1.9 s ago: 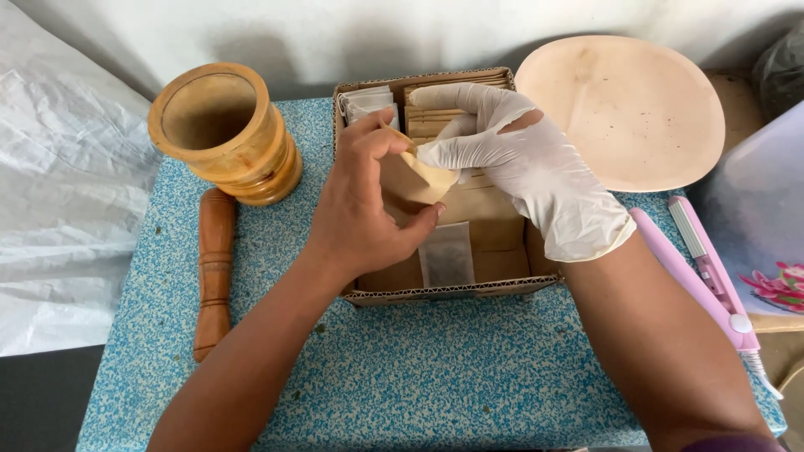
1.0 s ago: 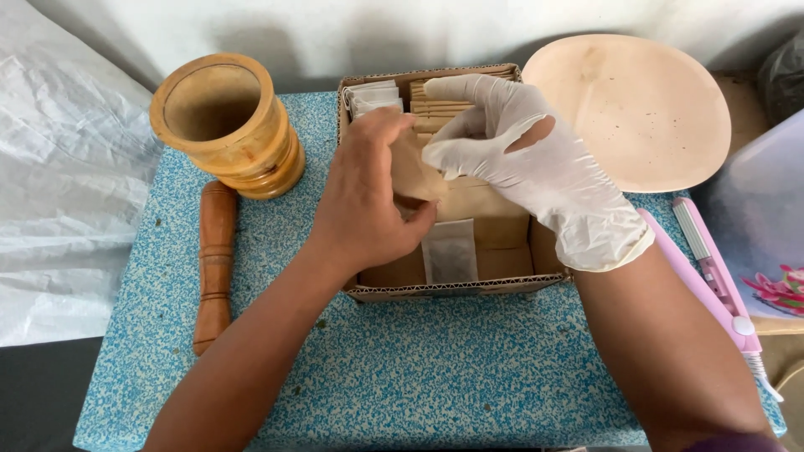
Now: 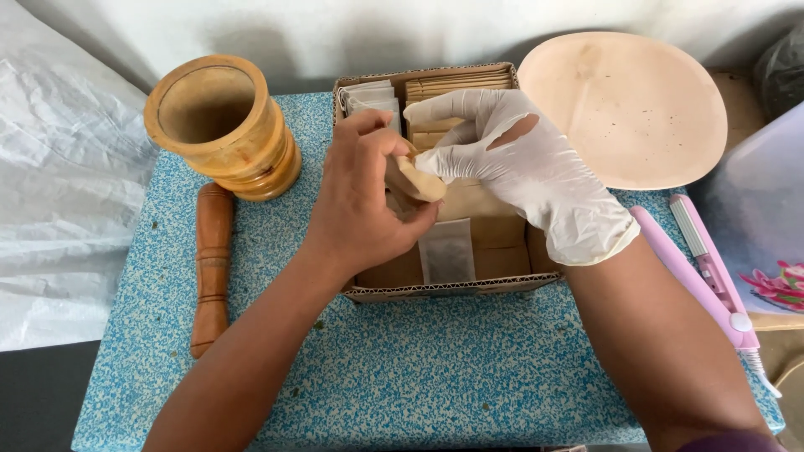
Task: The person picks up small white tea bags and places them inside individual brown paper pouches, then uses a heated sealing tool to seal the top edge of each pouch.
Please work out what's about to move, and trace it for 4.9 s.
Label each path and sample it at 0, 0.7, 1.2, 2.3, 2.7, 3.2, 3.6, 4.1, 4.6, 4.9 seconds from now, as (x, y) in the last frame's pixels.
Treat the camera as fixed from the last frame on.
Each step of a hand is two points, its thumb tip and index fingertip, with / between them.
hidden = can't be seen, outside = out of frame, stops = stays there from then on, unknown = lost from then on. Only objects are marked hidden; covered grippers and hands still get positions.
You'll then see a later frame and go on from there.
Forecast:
brown paper pouch: (412, 178) (409, 174) (406, 171) (418, 148) (416, 151) (411, 150) (417, 155) (408, 151) (403, 154) (415, 167)
left hand: (435, 202)/(402, 149) (432, 204)/(405, 135) (435, 209)/(396, 125) (428, 211)/(394, 110) (438, 214)/(390, 109) (436, 212)/(389, 116) (438, 220)/(393, 121) (432, 201)/(384, 109) (436, 197)/(378, 103) (446, 213)/(394, 103)
right hand: (421, 159)/(413, 118) (432, 158)/(412, 113) (439, 147)/(385, 63) (450, 141)/(436, 36) (441, 139)/(440, 44) (431, 141)/(441, 45) (434, 131)/(433, 54) (420, 146)/(419, 89) (429, 148)/(419, 63) (456, 138)/(408, 52)

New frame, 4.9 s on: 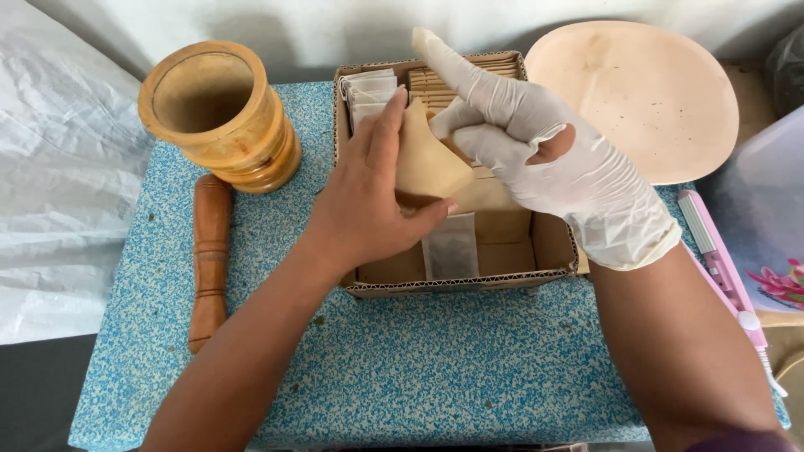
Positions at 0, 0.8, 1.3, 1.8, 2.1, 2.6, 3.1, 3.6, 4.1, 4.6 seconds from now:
brown paper pouch: (422, 158) (413, 164) (417, 176) (412, 172) (411, 170) (413, 171) (426, 161) (426, 161) (438, 155) (444, 147)
left hand: (452, 206)/(400, 91) (444, 201)/(414, 107) (450, 219)/(417, 100) (449, 214)/(421, 114) (450, 212)/(409, 106) (456, 226)/(419, 107) (439, 220)/(417, 105) (436, 222)/(416, 111) (438, 235)/(413, 112) (436, 221)/(405, 114)
right hand: (467, 128)/(418, 35) (451, 163)/(410, 42) (459, 154)/(400, 56) (464, 162)/(406, 50) (447, 145)/(413, 58) (442, 167)/(409, 50) (465, 155)/(432, 22) (478, 152)/(441, 12) (509, 141)/(474, 3) (519, 130)/(488, 3)

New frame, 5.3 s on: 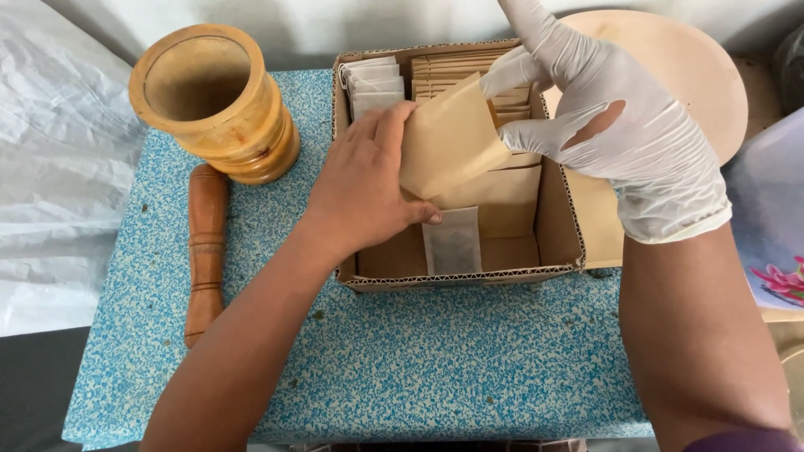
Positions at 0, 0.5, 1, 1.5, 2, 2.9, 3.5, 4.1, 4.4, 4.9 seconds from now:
brown paper pouch: (450, 141) (431, 147) (421, 156) (415, 166) stops
small white tea bag: (452, 241) (452, 241) (452, 241) (452, 241) (452, 241) (452, 241) (454, 210) (457, 149) (468, 117) (455, 89)
left hand: (441, 220)/(414, 112) (415, 229)/(395, 114) (400, 226)/(385, 138) (441, 219)/(416, 123) (446, 223)/(411, 129) (447, 223)/(410, 132) (443, 227)/(409, 132) (447, 224)/(412, 137) (450, 217)/(409, 132) (449, 214)/(404, 131)
right hand: (524, 127)/outside (506, 134)/(472, 2) (472, 144)/(445, 6) (440, 162)/(397, 51) (465, 157)/(400, 54) (431, 216)/(442, 51) (476, 172)/(449, 96) (488, 104)/(458, 92) (503, 80)/(470, 78) (485, 83)/(492, 41)

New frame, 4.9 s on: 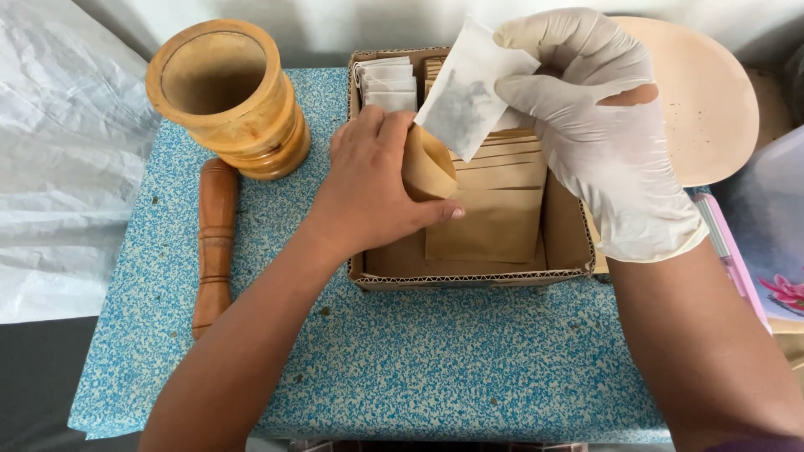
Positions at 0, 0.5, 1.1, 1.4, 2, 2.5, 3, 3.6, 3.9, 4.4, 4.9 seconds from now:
brown paper pouch: (426, 164) (426, 164) (428, 169) (428, 168) (427, 170) (427, 171) (427, 172) (427, 174) (426, 172) (437, 127) (438, 135)
small white tea bag: (474, 89) (483, 98) (465, 113) (461, 108) (457, 124) (452, 138) (440, 154) hidden hidden hidden hidden
left hand: (459, 214)/(417, 130) (461, 215)/(418, 131) (469, 224)/(418, 130) (471, 223)/(417, 130) (469, 224)/(416, 132) (470, 227)/(417, 127) (467, 226)/(420, 125) (469, 226)/(422, 122) (470, 222)/(419, 125) (441, 192)/(405, 111) (459, 205)/(401, 84)
right hand: (503, 85)/(511, 43) (517, 89)/(519, 31) (489, 106)/(489, 49) (488, 108)/(491, 56) (477, 117)/(478, 68) (458, 144)/(468, 69) (468, 146)/(460, 87) (446, 175)/(411, 103) (444, 184)/(424, 87) (475, 122)/(488, 42) (468, 130)/(473, 51)

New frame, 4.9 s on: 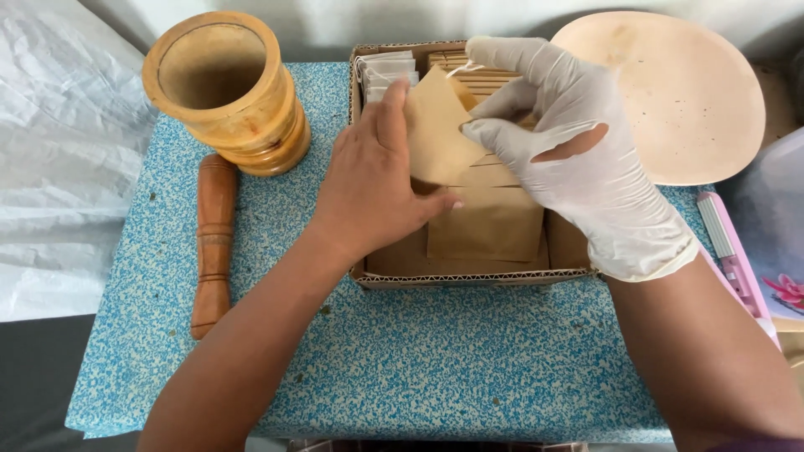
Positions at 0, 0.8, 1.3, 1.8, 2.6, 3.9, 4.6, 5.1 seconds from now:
brown paper pouch: (441, 131) (430, 152) (429, 160) (427, 153) (424, 153) (412, 158) (444, 175) (436, 180)
left hand: (461, 202)/(403, 78) (459, 190)/(410, 87) (455, 199)/(408, 79) (451, 193)/(399, 74) (466, 200)/(410, 83) (423, 158)/(394, 110) (448, 196)/(431, 161) (440, 208)/(408, 116)
right hand: (473, 126)/(478, 45) (439, 166)/(439, 56) (434, 151)/(434, 65) (424, 161)/(423, 81) (449, 147)/(423, 78) (487, 201)/(484, 76) (523, 155)/(468, 118) (467, 164)/(437, 143)

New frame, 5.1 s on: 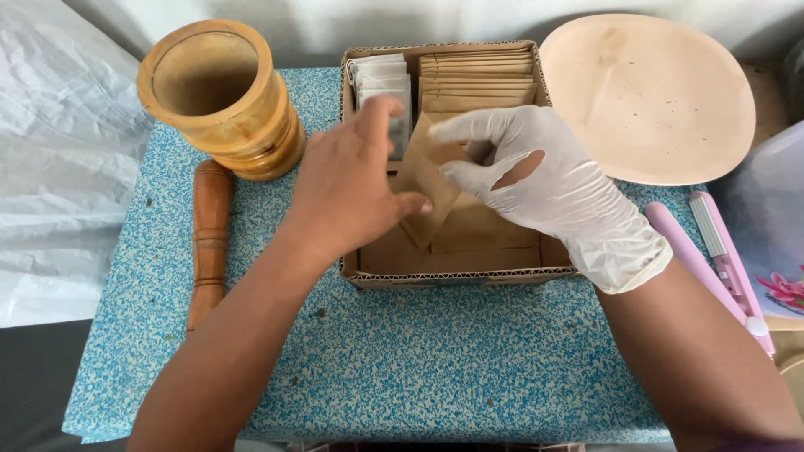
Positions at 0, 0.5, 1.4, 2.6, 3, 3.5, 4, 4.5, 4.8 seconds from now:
pink heat sealer: (714, 270) (714, 270) (714, 270) (773, 281) (745, 285) (768, 282) (792, 222) (587, 111) (522, 122)
left hand: (434, 209)/(400, 120) (429, 212)/(414, 128) (492, 219)/(466, 94) (738, 333)/(753, 251) (739, 348)/(752, 276) (759, 274)/(763, 282) (769, 212)/(789, 221) (444, 175)/(445, 111) (424, 166)/(425, 132)
right hand: (458, 166)/(428, 145) (441, 173)/(429, 131) (464, 162)/(472, 134) (725, 288)/(756, 242) (711, 301)/(737, 267) (723, 304)/(748, 263) (727, 247)/(788, 186) (563, 140)/(561, 122) (519, 145)/(533, 149)

